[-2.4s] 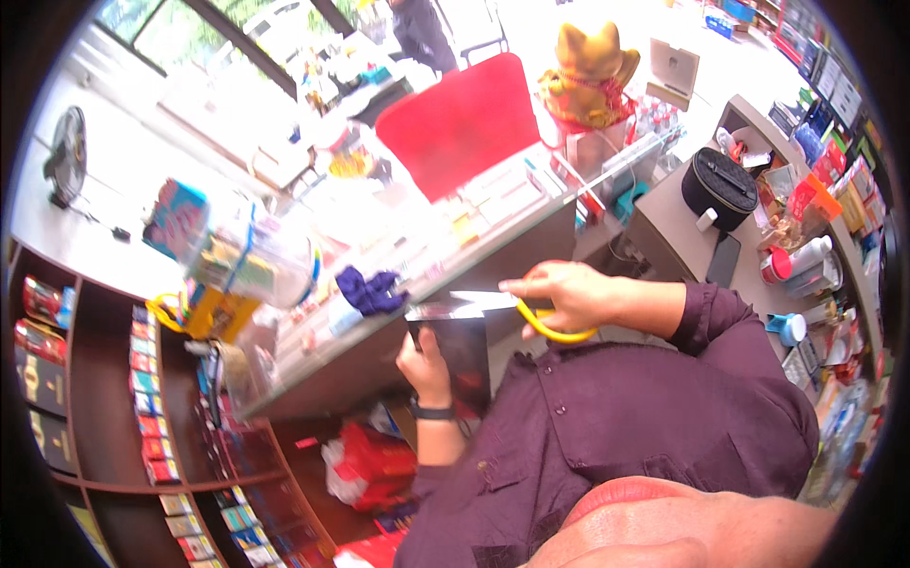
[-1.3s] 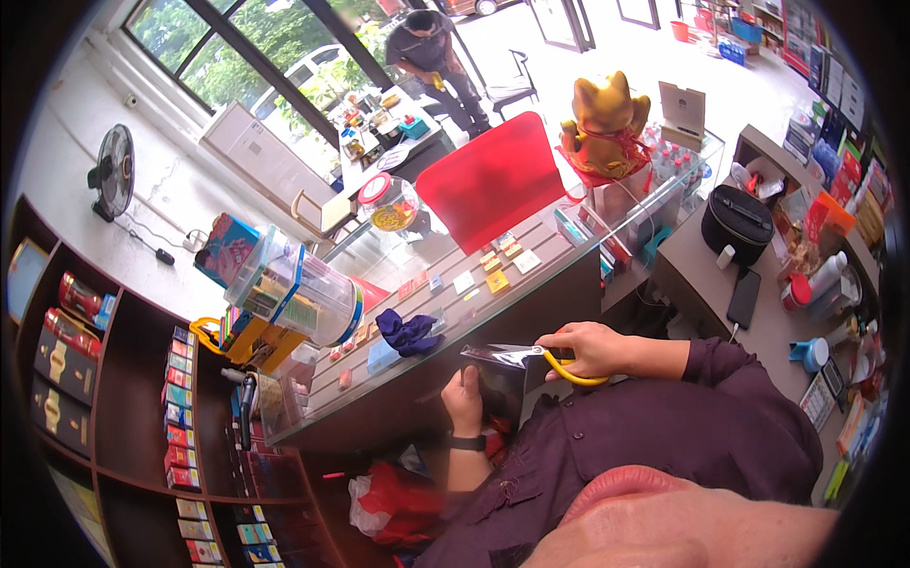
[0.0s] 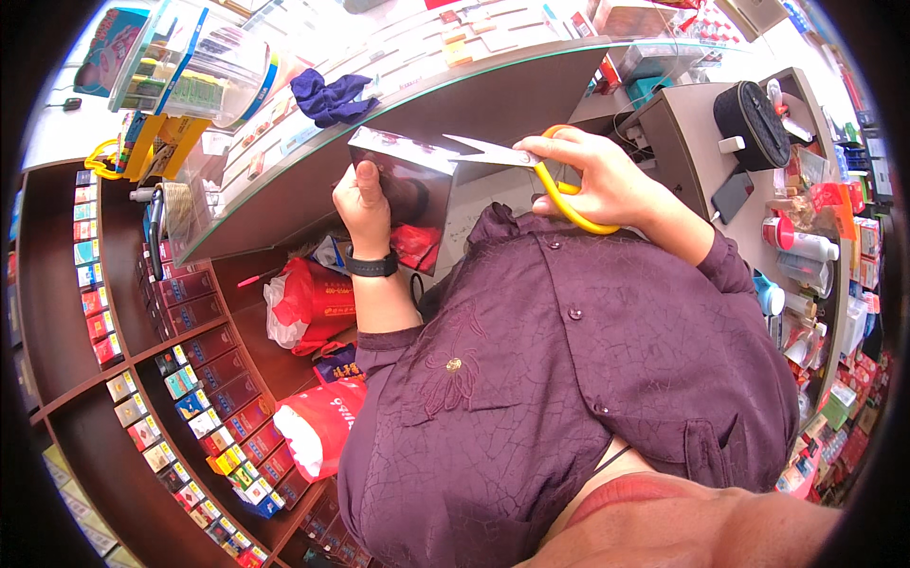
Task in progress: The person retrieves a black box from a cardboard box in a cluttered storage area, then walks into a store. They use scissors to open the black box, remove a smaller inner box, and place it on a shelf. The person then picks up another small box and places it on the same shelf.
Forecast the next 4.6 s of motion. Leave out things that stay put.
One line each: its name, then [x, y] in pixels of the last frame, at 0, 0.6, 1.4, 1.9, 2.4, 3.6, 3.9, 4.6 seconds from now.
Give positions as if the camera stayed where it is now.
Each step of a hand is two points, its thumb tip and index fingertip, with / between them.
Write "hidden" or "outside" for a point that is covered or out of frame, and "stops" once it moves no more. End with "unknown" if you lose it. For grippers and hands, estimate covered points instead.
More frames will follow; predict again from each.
yellow-handled scissors: [535, 160] [525, 149] [520, 138] [530, 141] [528, 149] [524, 141] [540, 136] [549, 152]
long black box with red emblem: [405, 185] [439, 178] [440, 169] [450, 170] [454, 175] [460, 176] [468, 178] [460, 190]
left hand: [363, 164]/[377, 182] [400, 156]/[409, 172] [422, 139]/[412, 153] [432, 140]/[422, 153] [428, 145]/[420, 161] [438, 148]/[429, 162] [445, 148]/[432, 163] [436, 139]/[439, 164]
right hand: [536, 209]/[523, 145] [524, 198]/[513, 138] [508, 179]/[505, 137] [515, 180]/[514, 137] [514, 179]/[514, 143] [517, 174]/[519, 142] [532, 174]/[532, 135] [539, 188]/[539, 145]

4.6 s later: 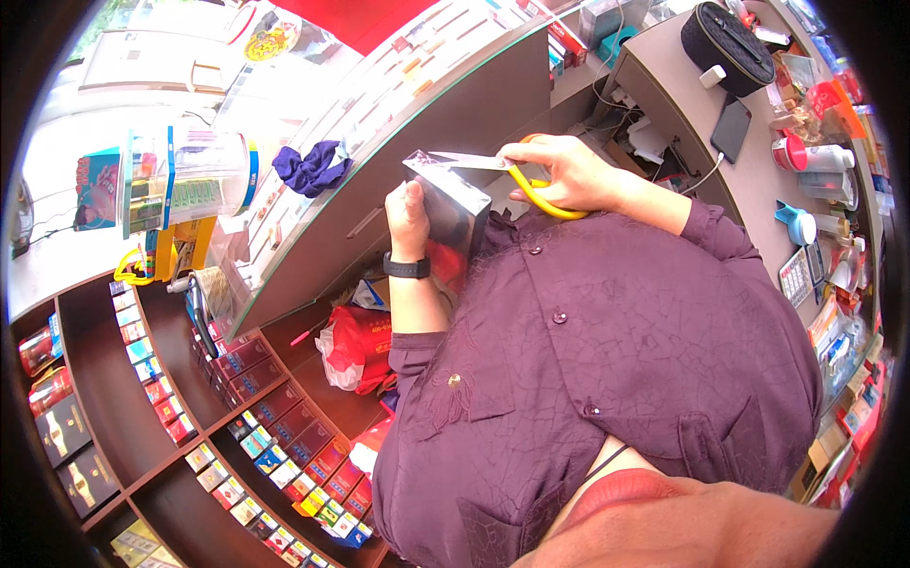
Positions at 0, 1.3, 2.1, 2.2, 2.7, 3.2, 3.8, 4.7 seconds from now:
yellow-handled scissors: [509, 165] [729, 46] [727, 22] [729, 25] [755, 25] stops
long black box with red emblem: [449, 220] [450, 204] [509, 226] [509, 223] [515, 202] [487, 180] [487, 187] [494, 190]
left hand: [409, 183]/[424, 200] [440, 176]/[440, 202] [487, 207]/[484, 224] [488, 204]/[485, 223] [490, 184]/[472, 209] [476, 172]/[456, 185] [492, 188]/[455, 195] [501, 190]/[467, 192]
right hand: [517, 199]/[503, 157] [714, 56]/[720, 46] [730, 17]/[730, 22] [734, 20]/[736, 26] outside [491, 174]/[476, 154] [492, 165]/[484, 144] [503, 176]/[525, 165]

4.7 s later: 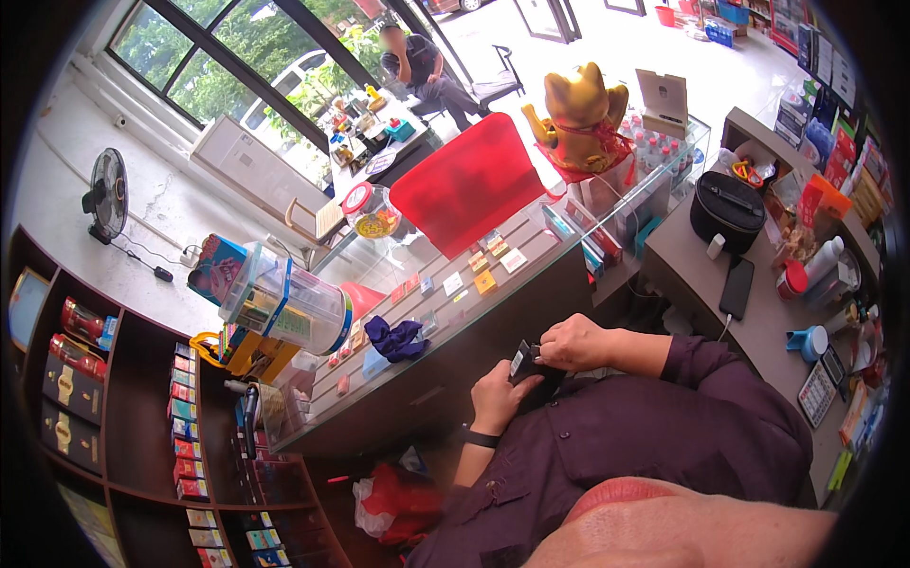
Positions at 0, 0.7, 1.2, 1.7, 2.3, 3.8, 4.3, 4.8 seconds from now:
long black box with red emblem: [535, 375] [522, 353] [521, 352] [520, 353] [526, 353] [557, 322] [566, 316] [565, 319]
left hand: [540, 376]/[515, 376] [525, 347]/[504, 351] [516, 334]/[504, 336] [516, 339]/[504, 345] [516, 344]/[507, 322] [522, 275]/[541, 268] [553, 289]/[566, 274] [551, 288]/[576, 286]
right hand: [541, 364]/[558, 356] [548, 339]/[558, 338] [541, 325]/[547, 324] [542, 331]/[558, 331] [530, 323]/[538, 300] [559, 257]/[537, 252] [566, 257]/[556, 233] [562, 271]/[554, 251]

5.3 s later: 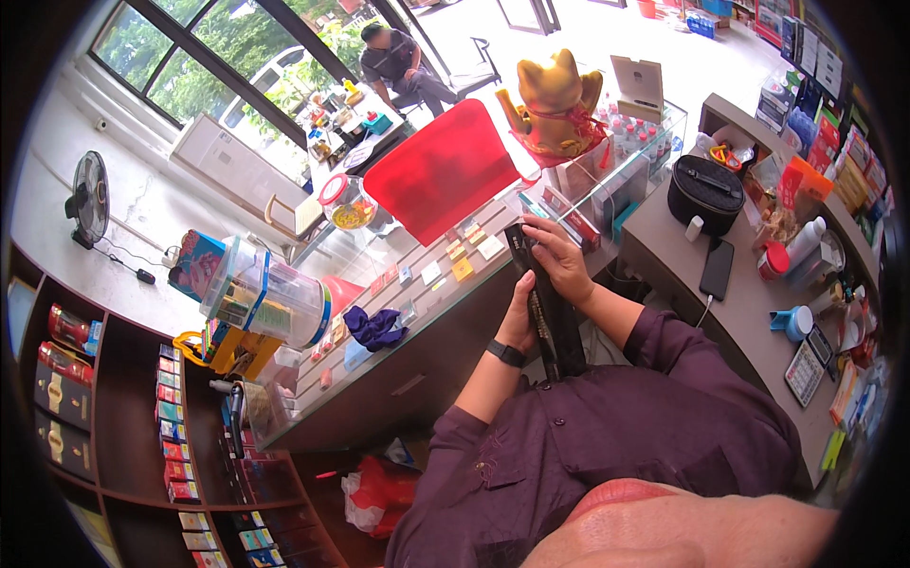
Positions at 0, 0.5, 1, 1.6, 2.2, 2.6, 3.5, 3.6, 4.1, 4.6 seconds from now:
long black box with red emblem: [546, 301] [547, 303] [547, 305] [550, 301] [556, 298] [535, 297] [524, 305] [525, 302] [527, 291] [545, 289]
clear plastic wrapper: hidden hidden hidden [558, 293] [564, 285] [547, 294] [550, 333] [552, 330] [554, 304] [585, 299]
left hand: [527, 269]/[553, 267] [526, 272]/[553, 270] [520, 276]/[548, 270] [520, 278]/[568, 271] [555, 297]/[557, 287] [506, 272]/[520, 267] [461, 283]/[490, 265] [473, 279]/[500, 264] [496, 275]/[486, 262] [510, 278]/[502, 264]
right hand: [534, 250]/[525, 229] [538, 241]/[532, 231] [544, 244]/[546, 243] [573, 217]/[571, 219] [558, 222]/[565, 242] [554, 227]/[554, 243] [546, 333]/[533, 338] [551, 323]/[540, 335] [576, 297]/[584, 310] [607, 271]/[608, 296]

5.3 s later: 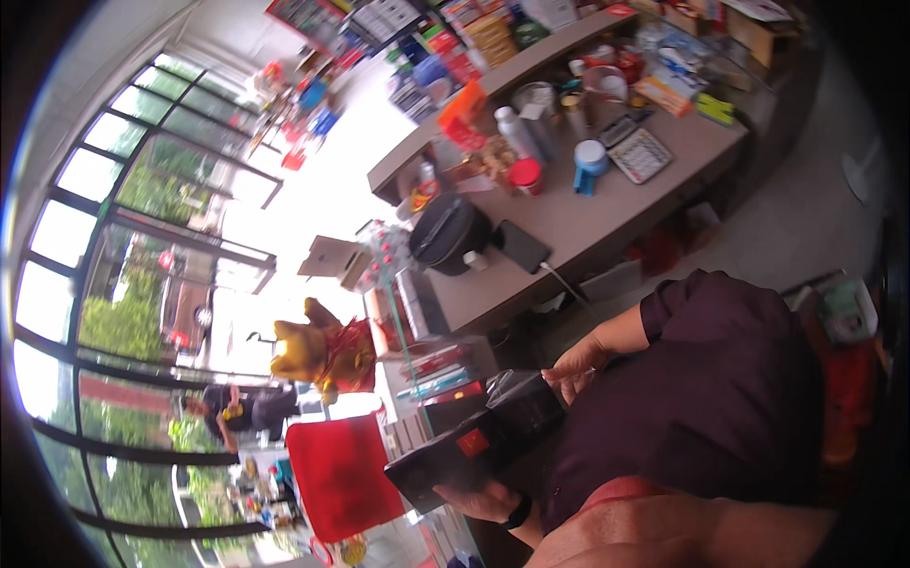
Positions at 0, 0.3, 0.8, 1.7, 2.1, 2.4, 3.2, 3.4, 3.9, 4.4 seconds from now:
long black box with red emblem: [476, 443] [504, 400] [568, 308] [669, 197] [595, 231] [632, 259] [724, 329] [732, 333] [746, 329] [745, 329]
clear plastic wrapper: [523, 398] [578, 363] [651, 263] [739, 192] [756, 218] [736, 228] [716, 218] [696, 206] [694, 194] [690, 208]
left hand: [436, 484]/[434, 463] [458, 441]/[467, 414] [522, 360]/[525, 335] [635, 196]/[632, 190] [558, 243]/[550, 236] [606, 277]/[590, 277] [715, 360]/[709, 363] [724, 364]/[719, 368] [741, 359]/[736, 367] [738, 362]/[734, 371]
right hand: [548, 382]/[553, 393] [609, 374]/[604, 383] [682, 252]/[681, 264] [764, 176]/[769, 190] [763, 183]/[762, 189] [743, 233]/[729, 231] [709, 214]/[706, 213] [696, 202]/[691, 199] [687, 200]/[678, 197] [694, 205]/[681, 203]

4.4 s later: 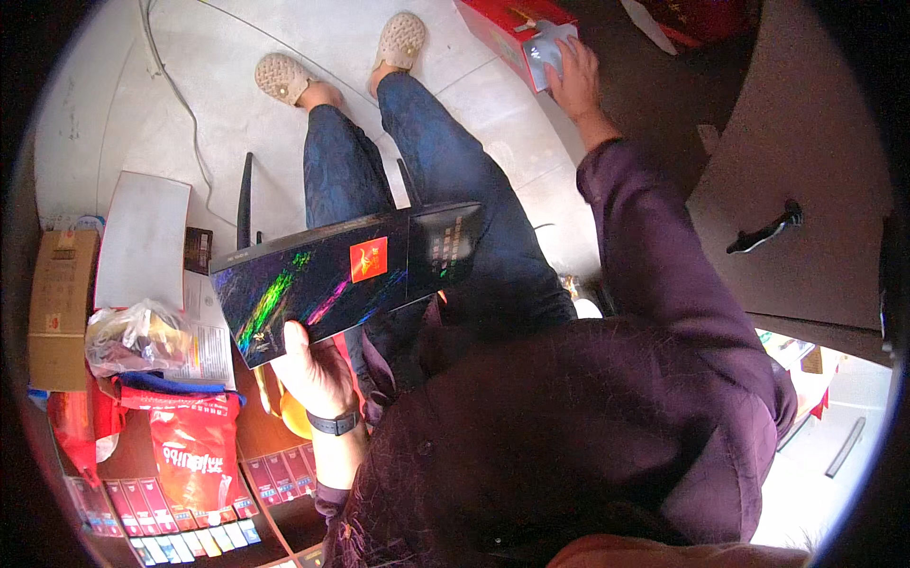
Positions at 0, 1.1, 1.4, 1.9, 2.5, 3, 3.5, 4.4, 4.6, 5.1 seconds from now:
long black box with red emblem: [351, 277] [353, 252] [336, 308] [221, 462] hidden hidden hidden hidden hidden hidden
left hand: [288, 326]/[264, 294] [317, 295]/[317, 299] [325, 339]/[285, 307] outside unknown
right hand: [549, 63]/[559, 39] [542, 69]/[540, 66] [436, 111]/[408, 130] [334, 156]/[337, 141] unknown

